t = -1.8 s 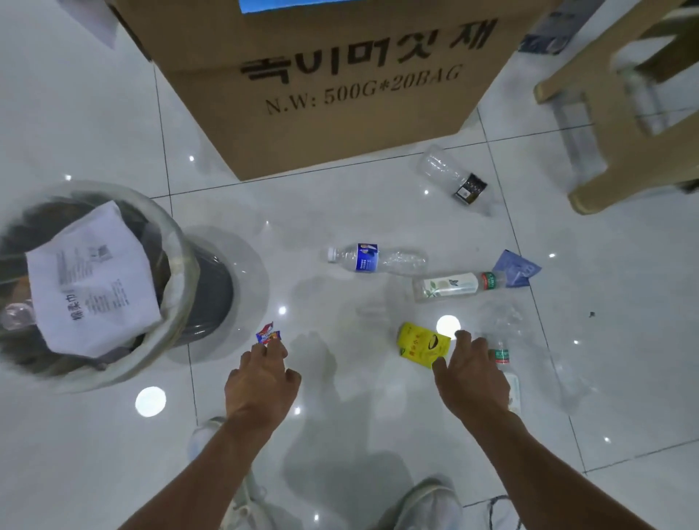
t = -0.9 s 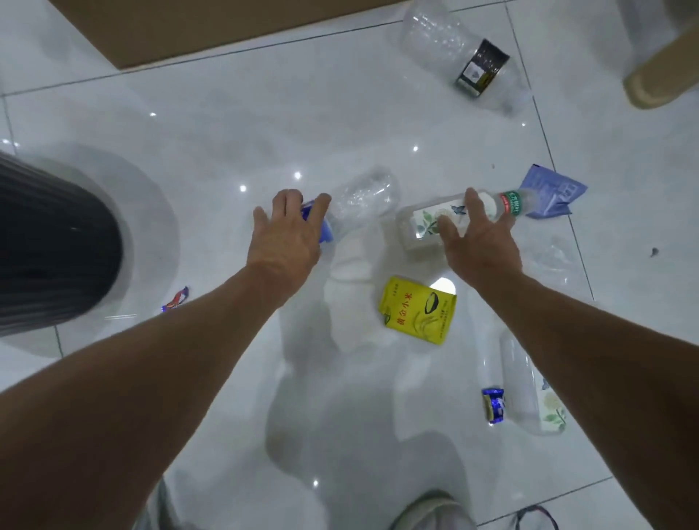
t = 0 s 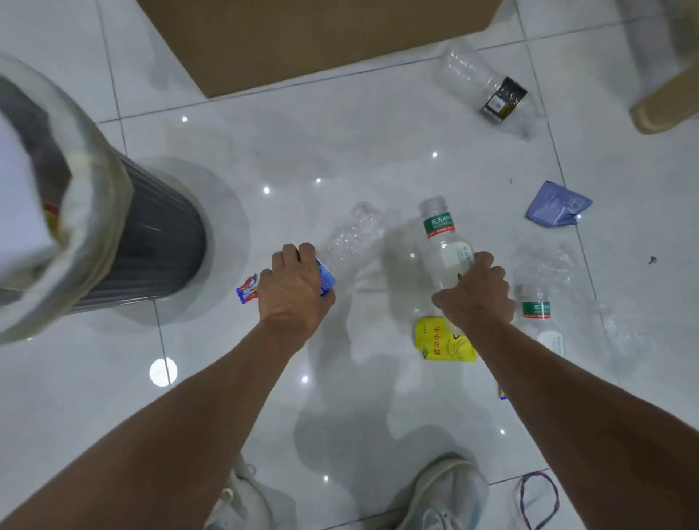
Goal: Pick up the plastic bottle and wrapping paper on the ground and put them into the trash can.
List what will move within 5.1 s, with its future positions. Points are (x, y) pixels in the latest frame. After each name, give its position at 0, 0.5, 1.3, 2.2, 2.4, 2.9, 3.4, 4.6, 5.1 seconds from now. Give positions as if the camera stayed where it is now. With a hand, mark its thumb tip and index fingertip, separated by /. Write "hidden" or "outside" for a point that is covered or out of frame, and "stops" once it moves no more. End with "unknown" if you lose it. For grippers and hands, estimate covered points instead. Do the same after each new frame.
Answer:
clear water bottle with blue label: (336, 256) (250, 92) outside outside outside outside stops
tea bottle with white and green label: (452, 259) (471, 123) outside outside outside outside outside stops
red and blue candy wrapper: (248, 288) (248, 288) (248, 288) (248, 288) (248, 288) (248, 288) (248, 288) (255, 286) (353, 325)
yellow snack packet: (444, 339) (444, 339) (444, 339) (444, 339) (444, 339) (444, 339) (444, 339) (444, 339) (429, 333)
left hand: (330, 285)/(307, 255) (258, 177)/(202, 113) outside outside outside outside outside (257, 289)/(243, 279) (350, 329)/(350, 324)
right hand: (441, 296)/(476, 265) (454, 212)/(524, 120) outside outside outside outside outside/(42, 147) (344, 321)/(347, 295) (429, 345)/(429, 306)

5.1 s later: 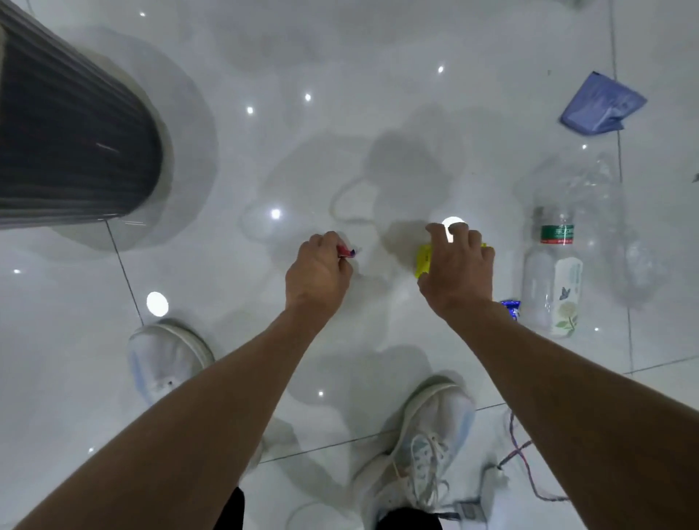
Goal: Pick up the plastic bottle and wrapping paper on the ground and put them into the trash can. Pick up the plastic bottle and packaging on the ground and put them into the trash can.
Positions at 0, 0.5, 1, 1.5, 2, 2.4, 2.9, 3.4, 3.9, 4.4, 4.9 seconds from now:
red and blue candy wrapper: (345, 251) (376, 270) (344, 213) outside hidden outside hidden hidden hidden hidden hidden
yellow snack packet: (435, 260) (454, 273) (467, 180) hidden hidden hidden outside outside stops
left hand: (341, 255)/(342, 250) (373, 274)/(368, 267) (334, 222)/(323, 212) outside unknown
right hand: (432, 274)/(435, 230) (439, 280)/(458, 250) (417, 232)/(455, 192) (75, 38)/outside unknown

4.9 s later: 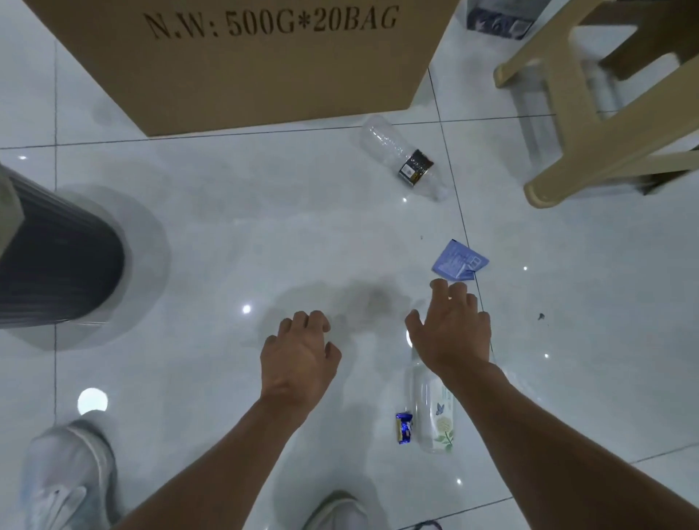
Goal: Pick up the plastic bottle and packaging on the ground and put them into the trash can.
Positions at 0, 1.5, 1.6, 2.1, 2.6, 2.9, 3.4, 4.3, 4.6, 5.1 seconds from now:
tea bottle with white and green label: (434, 402) (433, 362) (431, 362) (441, 373) (414, 371) (344, 348) outside outside outside outside
small blue and gold candy wrapper: (404, 426) (404, 426) (404, 426) (377, 394) (352, 364) (249, 326) outside outside outside hidden
left hand: (328, 338)/(325, 322) (384, 445)/(397, 428) (378, 444)/(397, 423) (410, 461)/(415, 459) (347, 369)/(357, 357) (264, 329)/(269, 320) outside outside outside outside
right hand: (417, 307)/(435, 283) (421, 351)/(435, 316) (419, 349)/(433, 314) (427, 362)/(439, 324) (395, 358)/(418, 315) (323, 333)/(350, 278) outside outside outside outside

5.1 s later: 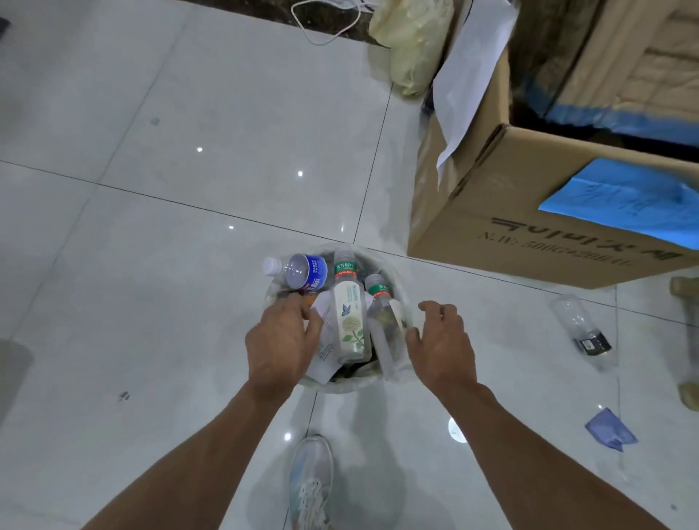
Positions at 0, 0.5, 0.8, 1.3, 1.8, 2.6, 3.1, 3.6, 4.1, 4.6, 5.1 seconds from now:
clear bottle with black label: (584, 333) (584, 333) (584, 333) (584, 333) (584, 333) (559, 352) (508, 383) (479, 340) (324, 327) (300, 303) (308, 297)
purple-blue packet: (609, 429) (609, 429) (609, 429) (609, 429) (600, 427) (626, 410) (593, 398) (569, 335) (422, 297) (391, 294) (414, 311)
left hand: (311, 305)/(305, 317) (511, 358)/(503, 361) (602, 398)/(594, 388) (586, 401)/(584, 376) (543, 402)/(541, 381) (571, 371)/(578, 347) (514, 396)/(523, 370) (491, 352)/(496, 317) (348, 342)/(336, 291) (322, 306)/(294, 268) (328, 301)/(301, 269)
right hand: (414, 325)/(424, 303) (588, 405)/(583, 392) outside (650, 453)/(663, 432) (605, 448)/(610, 423) (631, 424)/(637, 414) (603, 415)/(605, 400) (582, 355)/(585, 336) (436, 324)/(437, 308) (409, 303)/(405, 292) (415, 310)/(419, 304)

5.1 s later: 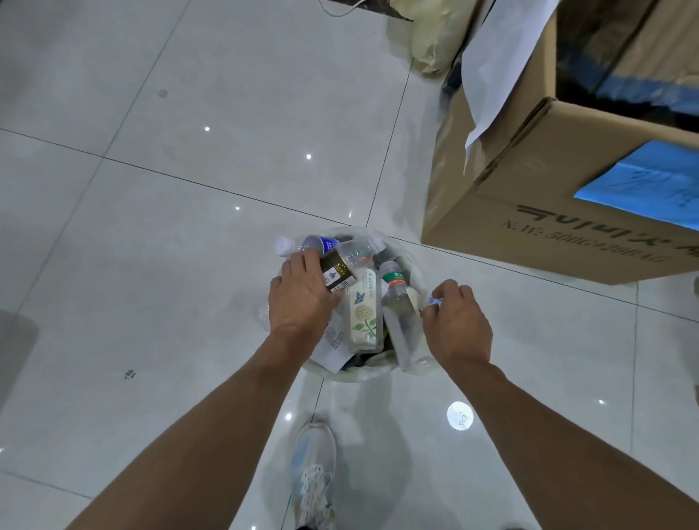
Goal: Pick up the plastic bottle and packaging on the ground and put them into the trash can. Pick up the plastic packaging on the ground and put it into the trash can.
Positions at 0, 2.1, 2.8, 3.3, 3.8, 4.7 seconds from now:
purple-blue packet: (435, 302) hidden (470, 277) (334, 315) (330, 317) (341, 316)
left hand: (344, 287)/(316, 252) (464, 348)/(459, 339) (416, 390)/(410, 386) (319, 353)/(315, 348) (314, 336)/(301, 320) (592, 361)/(580, 335)
right hand: (436, 300)/(440, 294) (443, 356)/(444, 345) (474, 289)/(473, 282) (338, 323)/(342, 319) (332, 341)/(327, 304) (644, 414)/(653, 401)

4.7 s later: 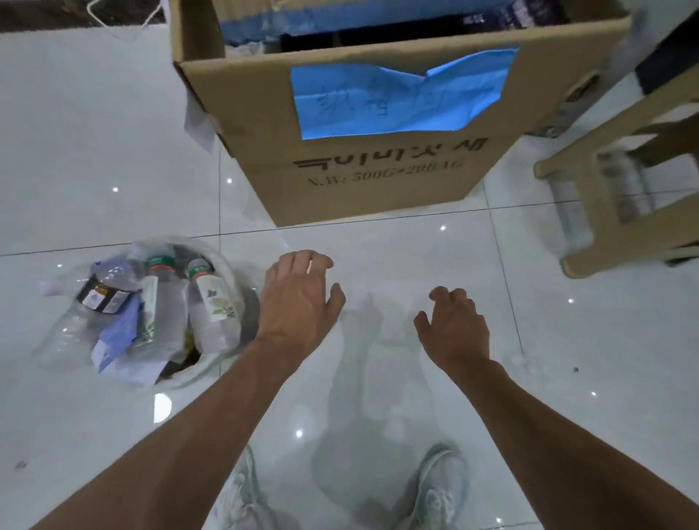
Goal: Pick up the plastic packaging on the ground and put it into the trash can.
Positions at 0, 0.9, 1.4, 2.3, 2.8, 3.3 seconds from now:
clear plastic film: hidden (533, 381) (500, 372) (350, 293) (91, 292) (124, 302)
left hand: (334, 283)/(328, 263) (397, 369)/(391, 357) (384, 357)/(381, 340) (342, 297)/(343, 252) outside (106, 353)/(89, 353)
right hand: (422, 309)/(435, 294) (520, 380)/(543, 346) (510, 352)/(513, 331) (359, 309)/(353, 268) (224, 290)/(231, 267) (190, 314)/(194, 291)

